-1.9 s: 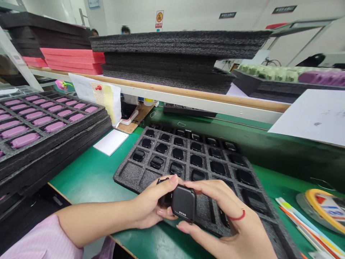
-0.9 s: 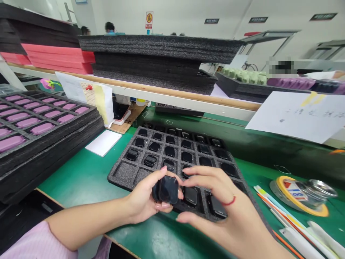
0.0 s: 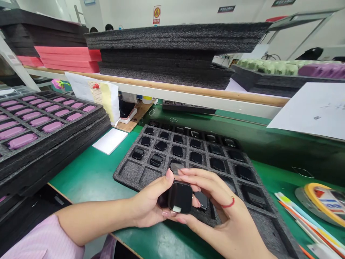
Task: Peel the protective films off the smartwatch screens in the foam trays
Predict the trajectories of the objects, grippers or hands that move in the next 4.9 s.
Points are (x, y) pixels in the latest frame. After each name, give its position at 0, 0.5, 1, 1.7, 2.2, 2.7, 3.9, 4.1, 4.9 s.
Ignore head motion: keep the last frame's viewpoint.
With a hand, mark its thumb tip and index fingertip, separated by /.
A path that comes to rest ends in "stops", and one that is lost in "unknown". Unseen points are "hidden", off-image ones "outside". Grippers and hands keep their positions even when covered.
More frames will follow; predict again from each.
black smartwatch: (181, 197) (182, 200) (181, 201) (188, 203) (263, 223) hidden hidden hidden (264, 228)
black smartwatch: (164, 198) (165, 200) (166, 200) (168, 199) (173, 209) (178, 191) (186, 198) (184, 199) (179, 189)
clear protective film: hidden (198, 185) (184, 199) hidden hidden hidden hidden hidden hidden
left hand: (171, 166)/(194, 193) (174, 169)/(197, 195) (179, 178)/(189, 195) (184, 175)/(186, 195) (185, 169)/(184, 218) (180, 168)/(189, 192) (179, 172)/(199, 197) (181, 177)/(191, 196) (170, 156)/(167, 166)
right hand: (178, 207)/(181, 180) (216, 208)/(205, 201) (182, 218)/(180, 190) (189, 207)/(187, 184) (270, 229)/(258, 206) (179, 199)/(185, 201) unknown

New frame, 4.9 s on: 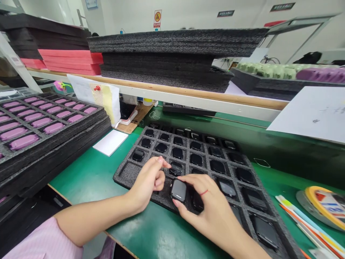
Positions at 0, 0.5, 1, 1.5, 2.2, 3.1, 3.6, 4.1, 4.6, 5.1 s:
black smartwatch: (179, 191) (200, 204) (200, 204) (200, 204) (200, 204) hidden hidden hidden hidden hidden
black smartwatch: (176, 169) (177, 167) (199, 173) (226, 180) (249, 180) (205, 199) (205, 202) (206, 205) stops
black smartwatch: (198, 173) (199, 177) (199, 179) (226, 186) (248, 185) (195, 195) (195, 197) (196, 201) stops
black smartwatch: (226, 188) (226, 189) (227, 190) (227, 190) (247, 188) (187, 193) (187, 196) (188, 199) stops
black smartwatch: (254, 199) (254, 199) hidden hidden (252, 194) (178, 189) (177, 191) (178, 194) stops
left hand: (170, 158)/(167, 168) (172, 160)/(168, 170) (182, 177)/(176, 188) (186, 182)/(179, 194) (189, 182)/(180, 194) (179, 174)/(191, 190) (178, 178)/(189, 192) (202, 225)/(203, 207) (199, 234)/(203, 203) (199, 234)/(203, 207)
right hand: (178, 197)/(178, 179) (172, 170)/(172, 159) (193, 180)/(193, 167) (230, 193)/(214, 175) (254, 191)/(232, 175) (173, 202)/(186, 162) (176, 203)/(189, 159) (179, 206)/(193, 157) (179, 205)/(188, 160) (176, 206)/(190, 159)

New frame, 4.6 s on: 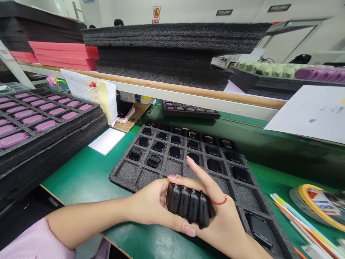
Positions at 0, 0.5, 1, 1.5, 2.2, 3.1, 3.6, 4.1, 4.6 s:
black smartwatch: (203, 209) (203, 209) (192, 208) (190, 205) (194, 212) (201, 207) (203, 209) (202, 211) (194, 206)
black smartwatch: (194, 206) (193, 205) (183, 201) (181, 202) (184, 210) (191, 203) (193, 205) (192, 205) (186, 202)
black smartwatch: (184, 202) (184, 202) (174, 197) (173, 200) (175, 208) (183, 199) (184, 200) (182, 201) (178, 197)
black smartwatch: (175, 199) (175, 198) (166, 194) (163, 198) (166, 209) (174, 196) (175, 195) (173, 196) (169, 192)
left hand: (197, 236)/(200, 204) (197, 237)/(201, 208) (201, 228)/(202, 207) (195, 228)/(194, 193) (198, 230)/(201, 209) (203, 237)/(202, 206) (191, 202)/(186, 197) (191, 199)/(189, 189) (187, 198)/(183, 187)
right hand: (177, 206)/(186, 160) (174, 207)/(188, 159) (169, 203)/(185, 163) (166, 213)/(168, 172) (177, 213)/(175, 162) (171, 204)/(194, 159) (172, 204)/(194, 158) (170, 206)/(192, 162) (173, 201)/(185, 161)

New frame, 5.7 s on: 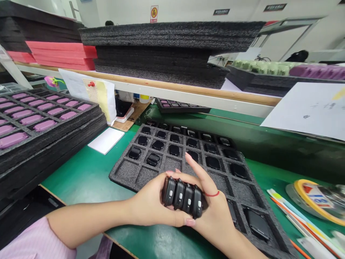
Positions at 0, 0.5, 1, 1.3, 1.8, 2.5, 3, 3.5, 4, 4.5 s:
black smartwatch: (197, 201) (194, 205) (190, 203) (192, 213) (192, 212) (183, 193) (182, 198) (182, 203) (184, 201) (180, 200)
black smartwatch: (188, 198) (185, 200) (181, 200) (182, 210) (183, 212) (173, 192) (168, 195) (167, 196) (168, 195) (171, 195)
black smartwatch: (179, 195) (176, 197) (171, 199) (172, 208) (175, 212) (165, 189) (161, 189) (160, 189) (161, 190) (164, 187)
black smartwatch: (170, 192) (167, 194) (162, 197) (163, 207) (166, 212) (157, 186) (155, 185) (154, 185) (155, 186) (157, 186)
clear protective film: hidden hidden hidden hidden hidden hidden (194, 169) (176, 169) (179, 184) (182, 200)
left hand: (197, 229)/(184, 191) (197, 233)/(185, 187) (197, 232)/(188, 189) (193, 229)/(194, 199) (196, 226)/(201, 204) (184, 188)/(191, 192) (169, 186)/(195, 196) (167, 184)/(194, 194) (169, 186)/(193, 197) (176, 198)/(186, 193)
right hand: (168, 202)/(187, 155) (169, 203)/(186, 160) (215, 189)/(197, 152) (204, 176)/(183, 157) (182, 221)/(169, 165) (172, 201)/(175, 169) (205, 196)/(208, 180) (184, 210)/(187, 170) unknown

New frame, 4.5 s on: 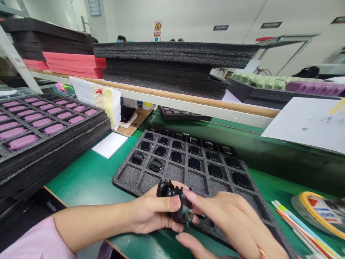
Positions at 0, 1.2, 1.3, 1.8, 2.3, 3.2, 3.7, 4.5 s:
black smartwatch: (185, 206) (199, 180) stops
black smartwatch: (176, 201) (178, 196) (181, 201) (180, 202) (181, 203) (179, 200) (185, 202) (224, 191)
black smartwatch: (168, 193) (166, 195) (168, 200) (168, 200) (167, 200) (167, 201) (168, 198) (177, 202)
black smartwatch: (162, 191) (160, 194) (162, 200) (161, 199) (160, 200) (160, 197) (162, 192) (166, 200)
clear protective film: hidden hidden hidden (197, 190) (175, 177) (180, 199) hidden hidden
left hand: (181, 203)/(190, 199) (176, 175)/(188, 189) (178, 177)/(189, 203) (176, 176)/(190, 199) (175, 177)/(191, 199) (175, 178)/(186, 201) (178, 179)/(181, 202) (181, 175)/(189, 199)
right hand: (184, 221)/(184, 197) (199, 183)/(197, 170) (182, 215)/(188, 198) (205, 188)/(205, 198) (174, 215)/(178, 184) (181, 221)/(177, 201) (178, 210)/(184, 185) (214, 182)/(213, 173)

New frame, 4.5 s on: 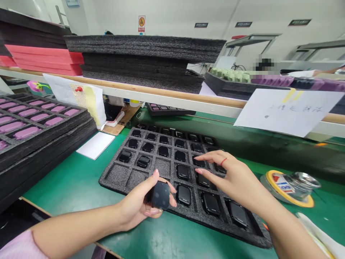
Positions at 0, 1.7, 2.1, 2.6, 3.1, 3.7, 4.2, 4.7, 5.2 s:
black smartwatch: (161, 195) (166, 197) (167, 200) (216, 171) hidden hidden hidden (220, 185) (220, 185)
black smartwatch: (151, 195) (150, 197) (151, 198) (154, 193) (165, 197) (163, 195) (163, 196) (163, 195) (164, 198)
clear protective film: hidden hidden hidden hidden (165, 197) (186, 174) (182, 171) (164, 193) hidden
left hand: (163, 169)/(172, 191) (157, 172)/(177, 197) (162, 174)/(170, 196) (159, 165)/(164, 194) (166, 172)/(181, 194) (161, 169)/(177, 192) (159, 169)/(177, 192) (158, 170)/(169, 194) (158, 168)/(174, 195)
right hand: (196, 172)/(195, 164) (178, 224)/(163, 218) (168, 205)/(165, 184) (210, 177)/(212, 164) (187, 201)/(185, 182) (197, 169)/(196, 177) (194, 177)/(193, 179) (166, 216)/(158, 202) (159, 207)/(163, 182)

